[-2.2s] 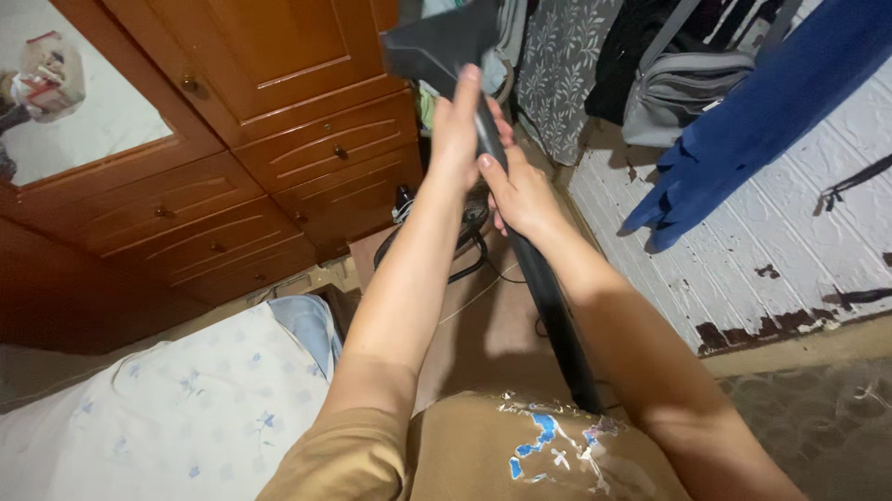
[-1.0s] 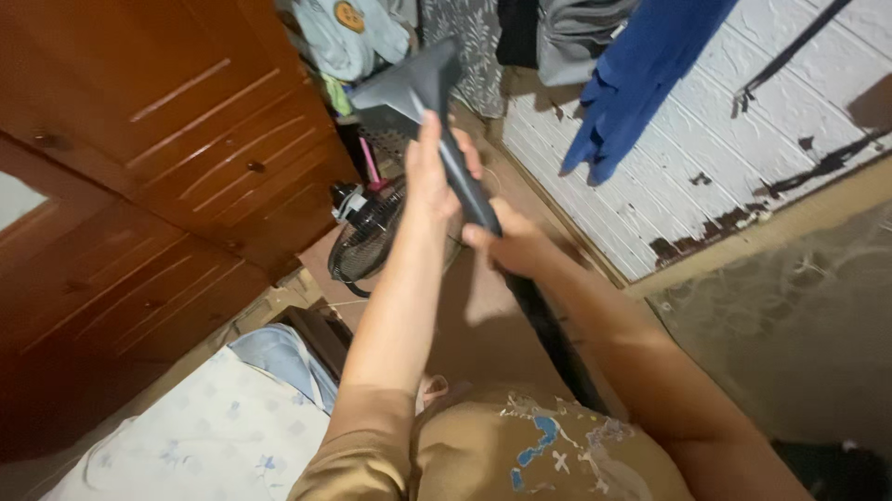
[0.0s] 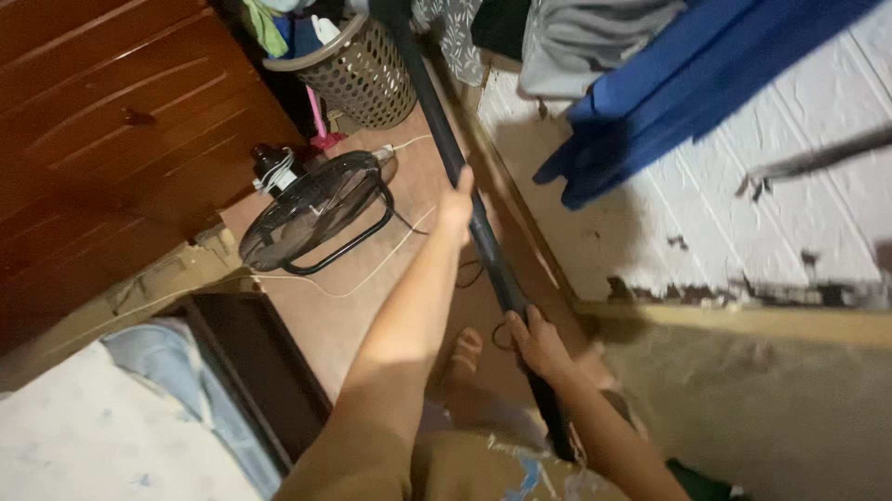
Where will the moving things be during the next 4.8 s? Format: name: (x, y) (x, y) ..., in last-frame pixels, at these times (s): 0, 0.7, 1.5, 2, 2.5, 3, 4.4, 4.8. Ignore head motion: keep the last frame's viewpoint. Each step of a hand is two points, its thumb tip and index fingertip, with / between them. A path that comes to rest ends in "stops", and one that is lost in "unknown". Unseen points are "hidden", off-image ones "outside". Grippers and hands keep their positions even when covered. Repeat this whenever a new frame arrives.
black vacuum wand with nozzle and hose: (470, 209) (461, 179) (455, 135) (459, 128) (435, 95) (415, 55) (485, 160) (502, 201)
left hand: (470, 174)/(475, 187) (466, 226)/(460, 214) (454, 156)/(457, 144) (458, 144)/(458, 137) (436, 119)/(437, 114) (416, 75)/(416, 71) (500, 188)/(491, 185) (524, 243)/(516, 250)
right hand: (510, 315)/(520, 321) (460, 194)/(466, 193) (461, 151)/(452, 152) (470, 148)/(464, 141) (445, 112)/(439, 114) (423, 69)/(427, 74) (508, 191)/(491, 198) (534, 242)/(507, 260)

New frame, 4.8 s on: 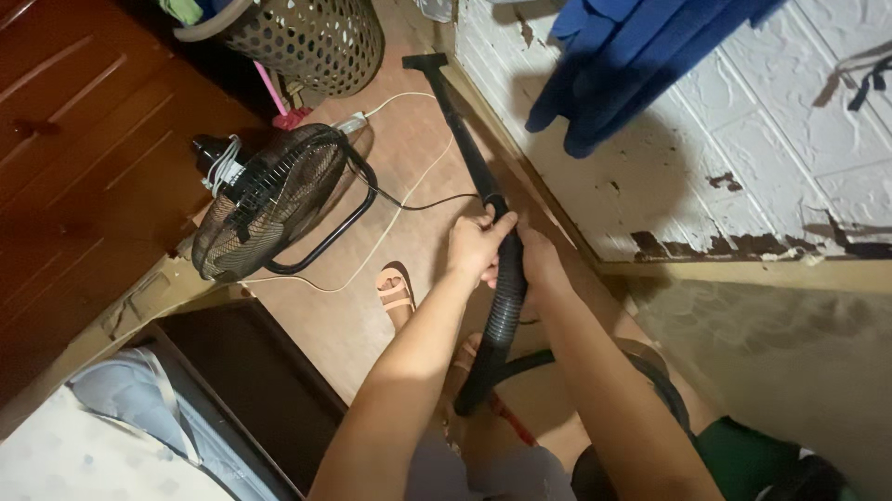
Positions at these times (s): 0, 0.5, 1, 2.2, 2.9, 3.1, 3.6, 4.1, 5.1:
black vacuum wand with nozzle and hose: (477, 164) (455, 150) (443, 148) (527, 300) (415, 217) (404, 215) (445, 293) (477, 317) (530, 368)
left hand: (512, 215)/(506, 224) (479, 191)/(462, 178) (464, 195)/(446, 180) (539, 326)/(534, 320) (416, 244)/(419, 233) (412, 245)/(412, 231) (437, 323)/(435, 293) (477, 327)/(475, 313) (523, 401)/(512, 369)
right hand: (524, 211)/(494, 240) (485, 200)/(474, 203) (476, 209)/(462, 226) (532, 379)/(526, 370) (392, 281)/(409, 264) (376, 278)/(385, 269) (397, 351)/(410, 343) (455, 369)/(459, 353) (516, 453)/(519, 429)

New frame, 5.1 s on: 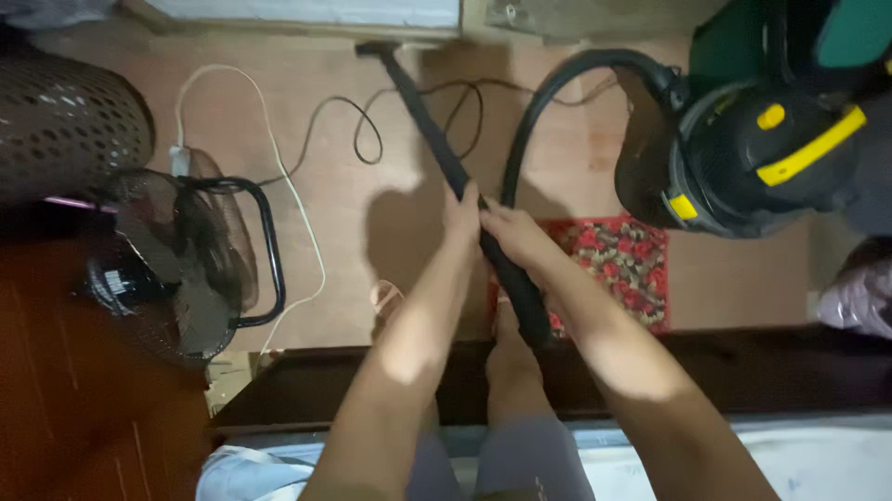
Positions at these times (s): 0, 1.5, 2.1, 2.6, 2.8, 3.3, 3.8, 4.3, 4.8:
black vacuum wand with nozzle and hose: (442, 150) (287, 166) (368, 133) (249, 161) (200, 154) (79, 118) (77, 98) (124, 61) outside
white power strip with cord: (180, 161) (180, 161) (270, 185) (278, 190) stops
left hand: (472, 183)/(449, 175) (363, 175)/(332, 172) (445, 108)/(419, 126) (302, 146)/(281, 165) (255, 128)/(237, 133) (168, 111)/(143, 78) (176, 75)/(123, 48) (209, 47)/(164, 31) outside
right hand: (485, 214)/(482, 200) (357, 196)/(354, 175) (476, 129)/(470, 110) (309, 160)/(307, 146) (252, 135)/(248, 127) (103, 57)/(116, 54) (79, 27)/(97, 29) (219, 33)/outside outside

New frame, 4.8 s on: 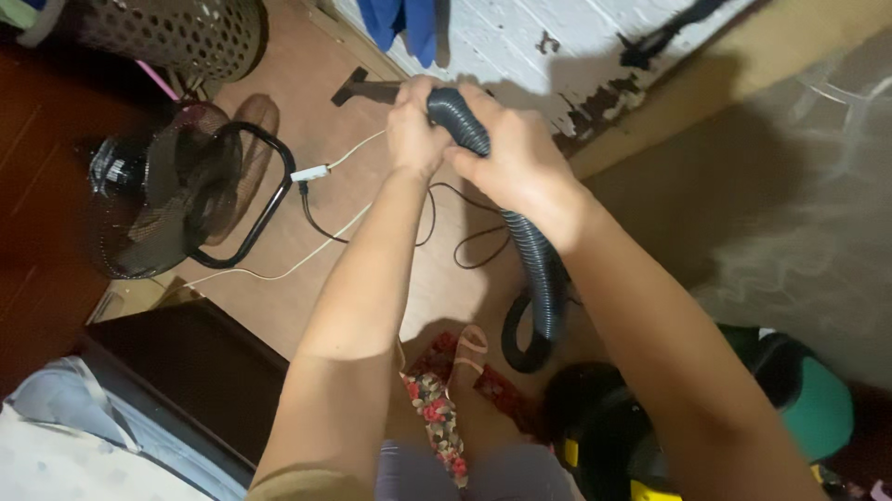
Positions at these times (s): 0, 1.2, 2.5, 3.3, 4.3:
black vacuum wand with nozzle and hose: (387, 92) (322, 292) outside (302, 442) (179, 441)
white power strip with cord: (309, 174) (309, 174) (342, 358) (337, 340) (337, 340)
left hand: (450, 114)/(442, 88) (391, 308)/(388, 286) (519, 498)/(506, 472) (388, 418)/(370, 392) (278, 399)/(261, 384)
right hand: (446, 152)/(456, 78) (331, 406)/(356, 347) outside outside/(368, 486) outside/(216, 465)

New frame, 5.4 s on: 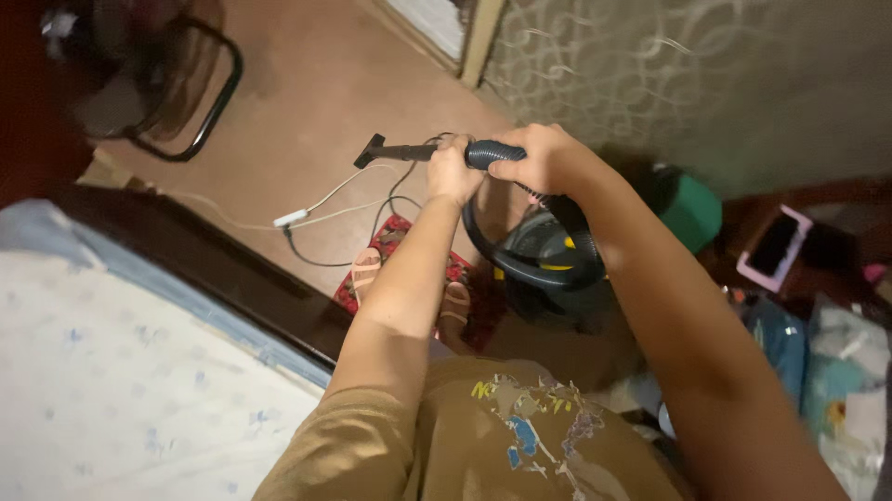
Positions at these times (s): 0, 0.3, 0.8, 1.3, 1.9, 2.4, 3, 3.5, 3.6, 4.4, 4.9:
black vacuum wand with nozzle and hose: (420, 152) (491, 147) (503, 154) (461, 157) (381, 134) (284, 100) (223, 70) (279, 48) (306, 62) (499, 165) (520, 168)
left hand: (484, 165)/(474, 145) (546, 176)/(541, 154) (552, 192)/(554, 169) (503, 192)/(503, 165) (444, 163)/(429, 132) (357, 141)/(347, 113) (296, 122)/(279, 79) (339, 123)/(334, 73) (355, 133)/(364, 85) (518, 232)/(533, 200) (540, 232)/(548, 192)
right hand: (494, 173)/(488, 153) (570, 184)/(563, 166) (593, 191)/(583, 174) (541, 199)/(526, 175) (441, 166)/(436, 134) (318, 129)/(316, 106) (255, 113)/(261, 76) (304, 110)/(327, 77) (333, 119)/(359, 90) (535, 242)/(534, 229) (568, 236)/(562, 225)

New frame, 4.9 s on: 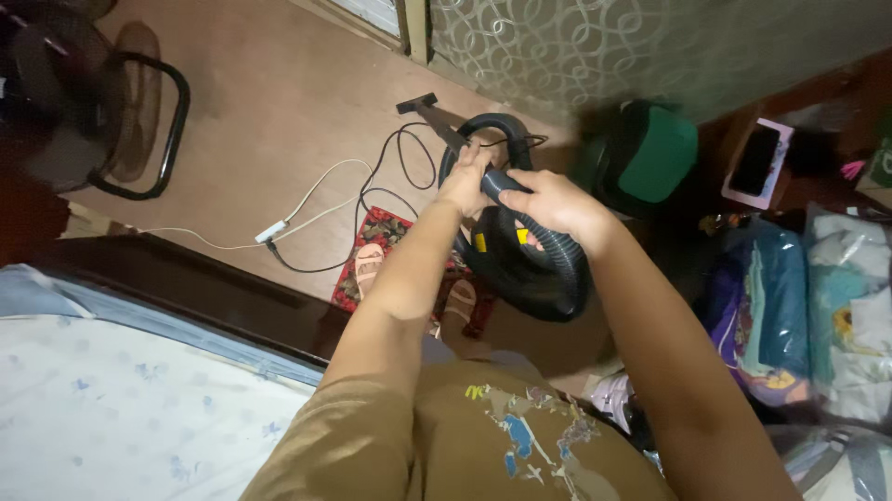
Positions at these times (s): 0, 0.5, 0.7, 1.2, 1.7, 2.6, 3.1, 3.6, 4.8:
black vacuum wand with nozzle and hose: (452, 138) (435, 126) (430, 135) (409, 182) (352, 229) (238, 228) (191, 233) (278, 246) (337, 198)
white power strip with cord: (270, 231) (270, 231) (270, 231) (270, 231) (270, 231) (157, 243) (120, 240) (146, 258) (146, 258)
left hand: (493, 199)/(493, 156) (461, 191)/(477, 158) (458, 207)/(466, 169) (488, 241)/(466, 208) (449, 205)/(417, 196) (339, 202)/(311, 184) (288, 225)/(256, 204) (361, 229)/(332, 214) (413, 172)/(395, 163)
right hand: (504, 198)/(500, 187) (468, 184)/(465, 178) (459, 197)/(456, 198) (472, 224)/(476, 237) (432, 211)/(420, 195) (312, 193)/(298, 183) (247, 225)/(241, 212) (354, 229)/(337, 222) (411, 200)/(394, 184)

